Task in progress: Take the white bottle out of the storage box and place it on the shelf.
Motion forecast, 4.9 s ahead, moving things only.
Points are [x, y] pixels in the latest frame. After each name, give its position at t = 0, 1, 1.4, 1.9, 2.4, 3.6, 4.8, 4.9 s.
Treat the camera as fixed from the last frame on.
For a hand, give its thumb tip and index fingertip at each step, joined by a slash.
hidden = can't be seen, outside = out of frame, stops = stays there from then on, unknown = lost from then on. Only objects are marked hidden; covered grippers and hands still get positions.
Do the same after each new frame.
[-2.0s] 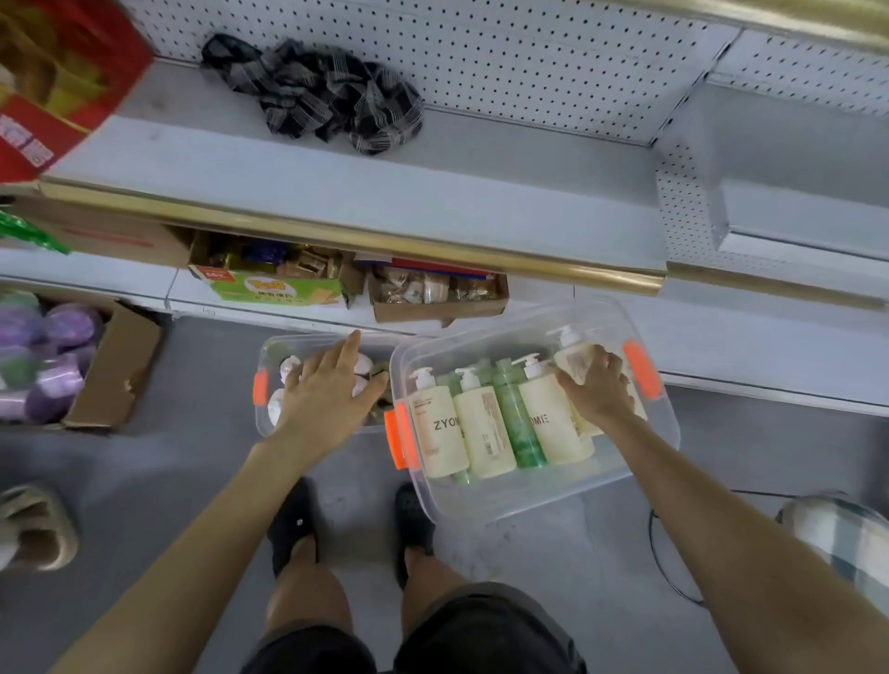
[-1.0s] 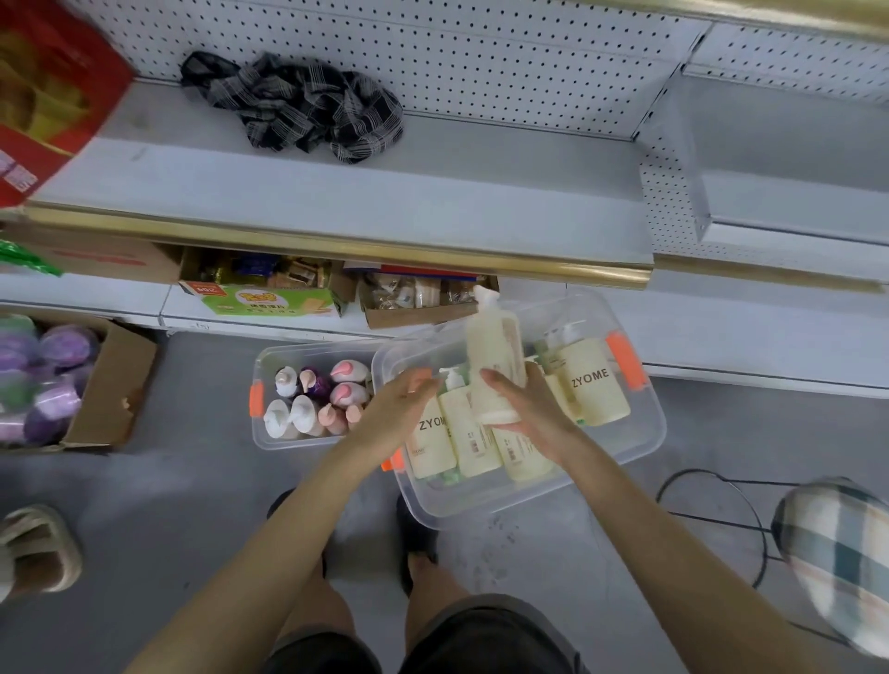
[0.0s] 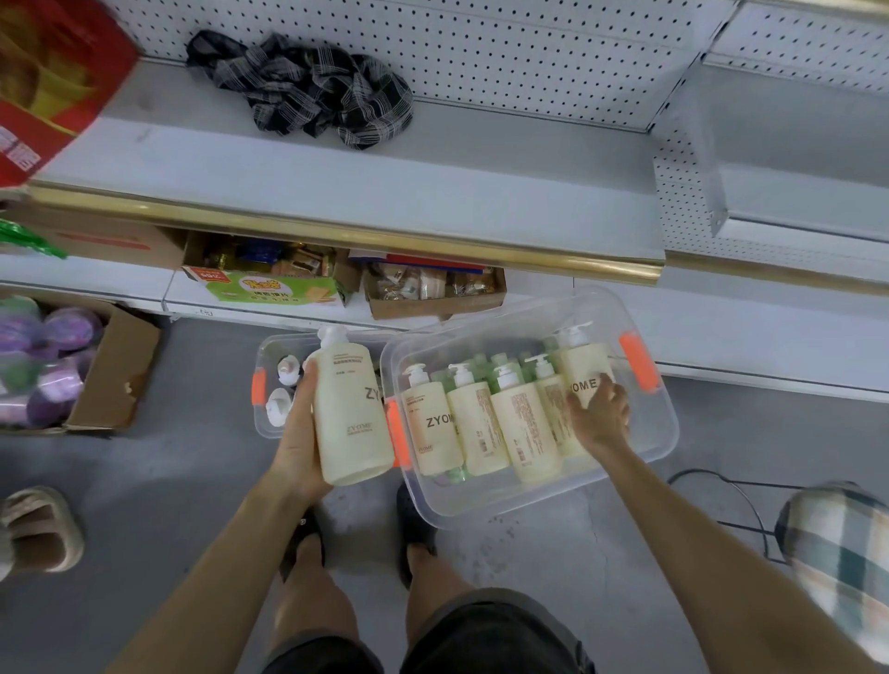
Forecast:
white ZYOME pump bottle: [350, 413] [357, 361] [211, 287] outside outside outside outside outside
white ZYOME pump bottle: [588, 377] [555, 366] [355, 296] outside outside outside outside outside
left hand: [321, 359]/[364, 371] [343, 318]/[380, 332] [175, 234]/[248, 258] outside outside outside outside outside
right hand: [565, 391]/[602, 375] [531, 362]/[542, 355] [373, 268]/[361, 283] outside/[69, 100] outside outside outside outside

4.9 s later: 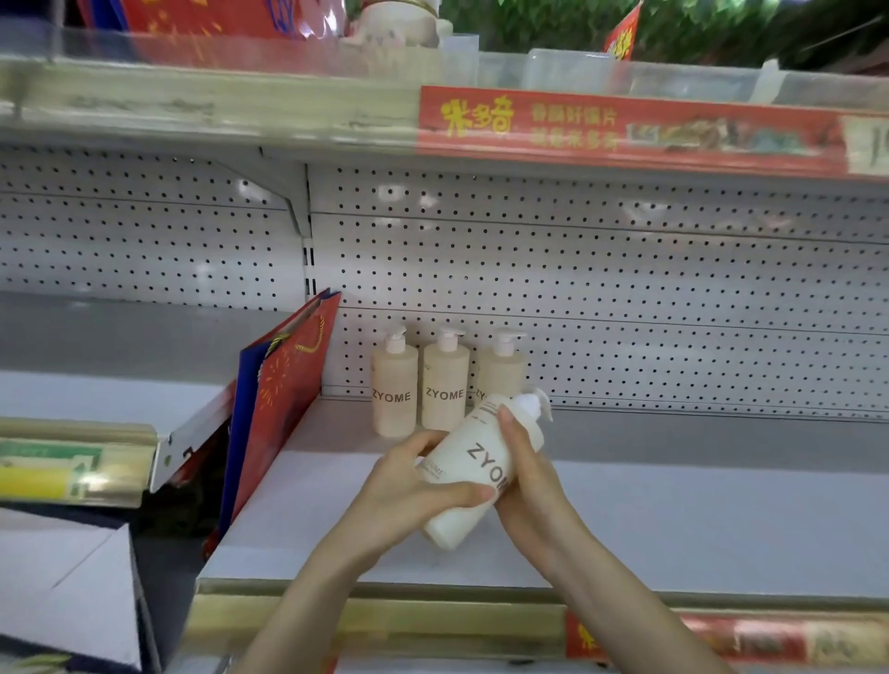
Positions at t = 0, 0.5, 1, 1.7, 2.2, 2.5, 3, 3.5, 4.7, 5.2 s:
white ZYOME pump bottle: [475, 470] [432, 431] [393, 423] [400, 428] stops
left hand: [494, 496]/[471, 444] [361, 470]/[329, 468] [326, 502]/[294, 497] [456, 532]/[386, 520] outside/[525, 659] outside outside outside outside outside
right hand: [490, 409]/[472, 415] [402, 408]/[432, 373] [369, 437]/[397, 393] [546, 520]/[546, 449] outside/[869, 544] outside outside outside outside outside

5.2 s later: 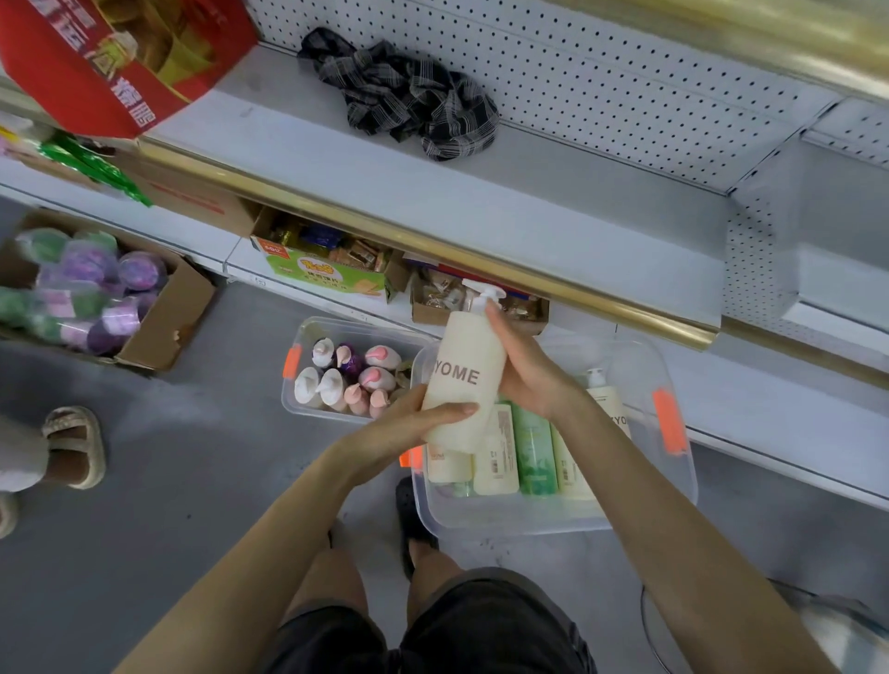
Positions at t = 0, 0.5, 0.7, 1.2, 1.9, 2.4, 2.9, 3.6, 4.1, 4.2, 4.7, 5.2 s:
white ZYOME pump bottle: [464, 378] [406, 375] [366, 384] [341, 416] [345, 384] [324, 350] [233, 279] outside outside outside outside outside
white ZYOME pump bottle: [449, 460] [449, 460] [449, 460] [450, 440] [451, 453] [458, 365] [430, 268] [109, 122] outside outside outside outside
left hand: [478, 412]/[481, 395] [421, 389]/[428, 376] [386, 405]/[390, 376] [363, 426]/[355, 403] [366, 397]/[364, 376] [345, 362]/[341, 336] [255, 301]/[283, 284] outside outside outside outside outside
right hand: [477, 304]/[453, 328] [470, 293]/[418, 322] [460, 362]/[454, 374] [429, 415]/[466, 369] [432, 431]/[458, 384] [446, 343]/[469, 314] [490, 224]/[459, 241] [96, 70]/[186, 100] outside outside outside outside

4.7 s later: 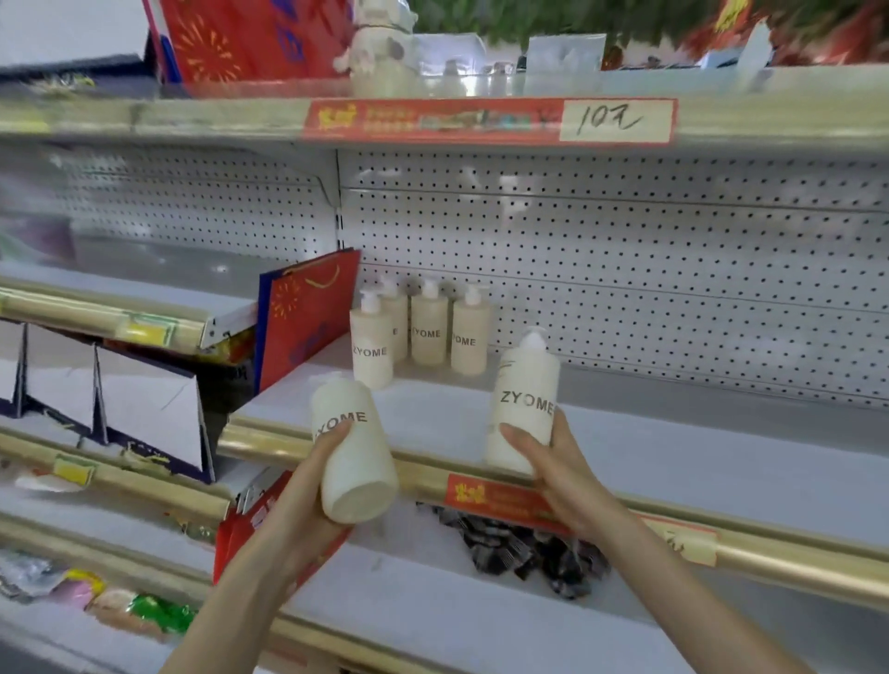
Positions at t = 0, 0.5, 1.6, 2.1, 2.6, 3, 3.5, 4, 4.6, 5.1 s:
white ZYOME pump bottle: [353, 449] [321, 353] [373, 346] [459, 365] [464, 354] stops
white ZYOME pump bottle: [522, 409] [420, 356] stops
left hand: [356, 426]/[375, 431] [319, 342]/[336, 342] [358, 354]/[376, 340] [375, 338]/[348, 300] [382, 354]/[359, 320] [360, 368]/[351, 333] [375, 384]/[358, 362] [424, 497]/[391, 434] outside/[365, 602] outside
right hand: [502, 429]/[521, 399] [403, 381]/[441, 340] [401, 314]/[406, 323] [445, 341]/[480, 328] [442, 375]/[473, 343] [474, 386]/[488, 361] [547, 406]/[573, 404] [685, 540]/[682, 452] outside outside

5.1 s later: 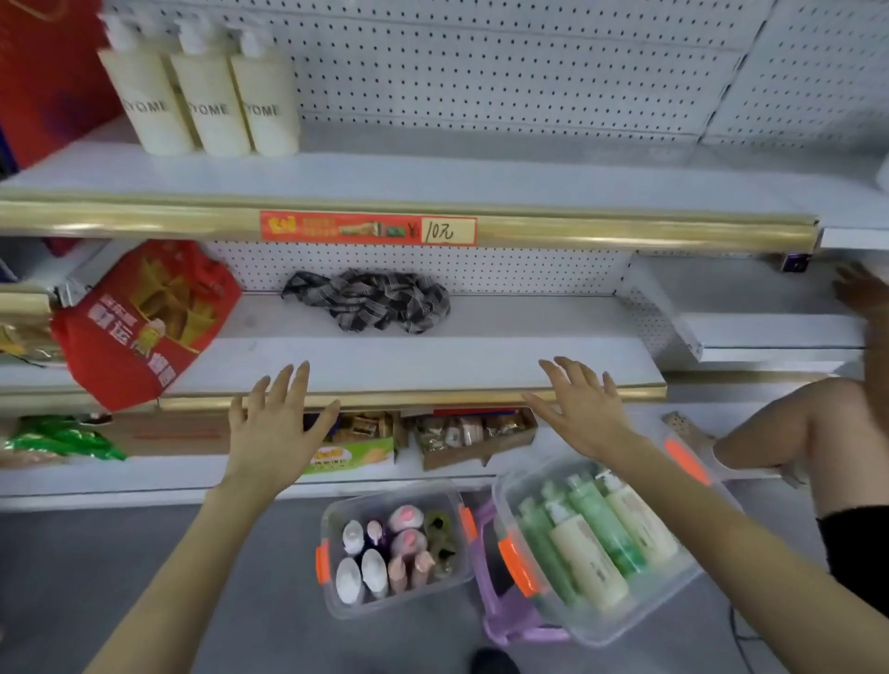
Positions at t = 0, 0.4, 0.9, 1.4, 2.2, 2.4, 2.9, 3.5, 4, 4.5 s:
white ZYOME pump bottle: [588, 560] [588, 560] [592, 553] [581, 541] [559, 499] [551, 511] [539, 532] [551, 521] [542, 512] [526, 528]
left hand: [338, 402]/[300, 363] [469, 448]/[435, 413] [526, 516]/[476, 496] [519, 521]/[484, 500] [553, 474]/[537, 480] [532, 483]/[535, 491] [523, 501]/[527, 512] [539, 492]/[536, 506] [532, 485]/[529, 499] [512, 499]/[517, 509]
right hand: [525, 393]/[542, 358] [572, 444]/[574, 418] [570, 547]/[580, 519] [568, 562]/[580, 547] [562, 484]/[539, 511] [603, 491]/[611, 478] [617, 512]/[642, 492] [610, 507]/[633, 492] [610, 507]/[628, 502] [609, 510]/[635, 494]

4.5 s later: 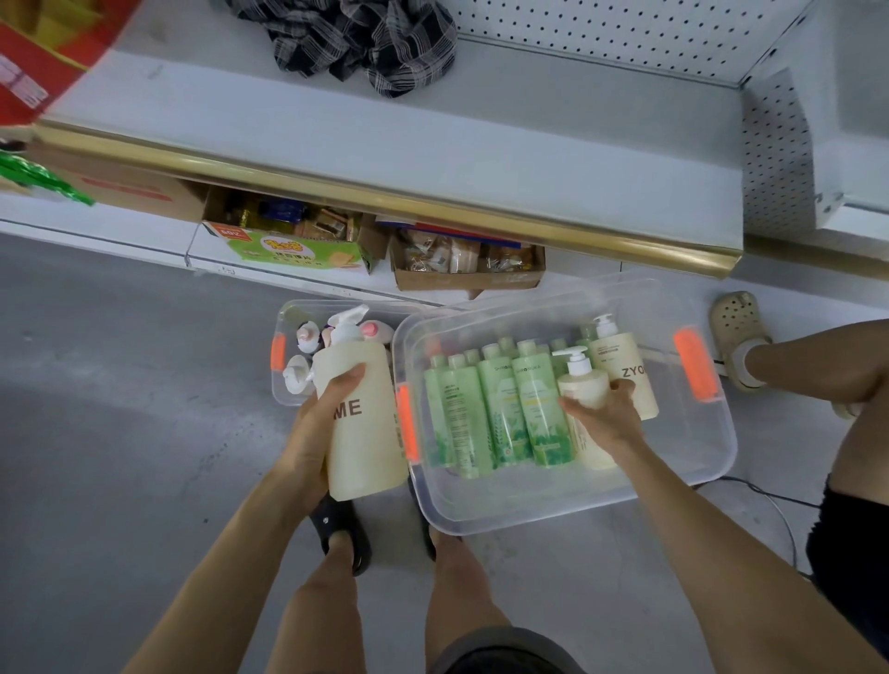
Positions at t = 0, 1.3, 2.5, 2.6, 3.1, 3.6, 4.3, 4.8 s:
white ZYOME pump bottle: [360, 418] outside hidden hidden hidden hidden hidden hidden
white ZYOME pump bottle: [593, 416] outside hidden hidden outside outside hidden hidden
left hand: [365, 371]/[382, 383] outside unknown
right hand: [557, 400]/[605, 389] outside unknown

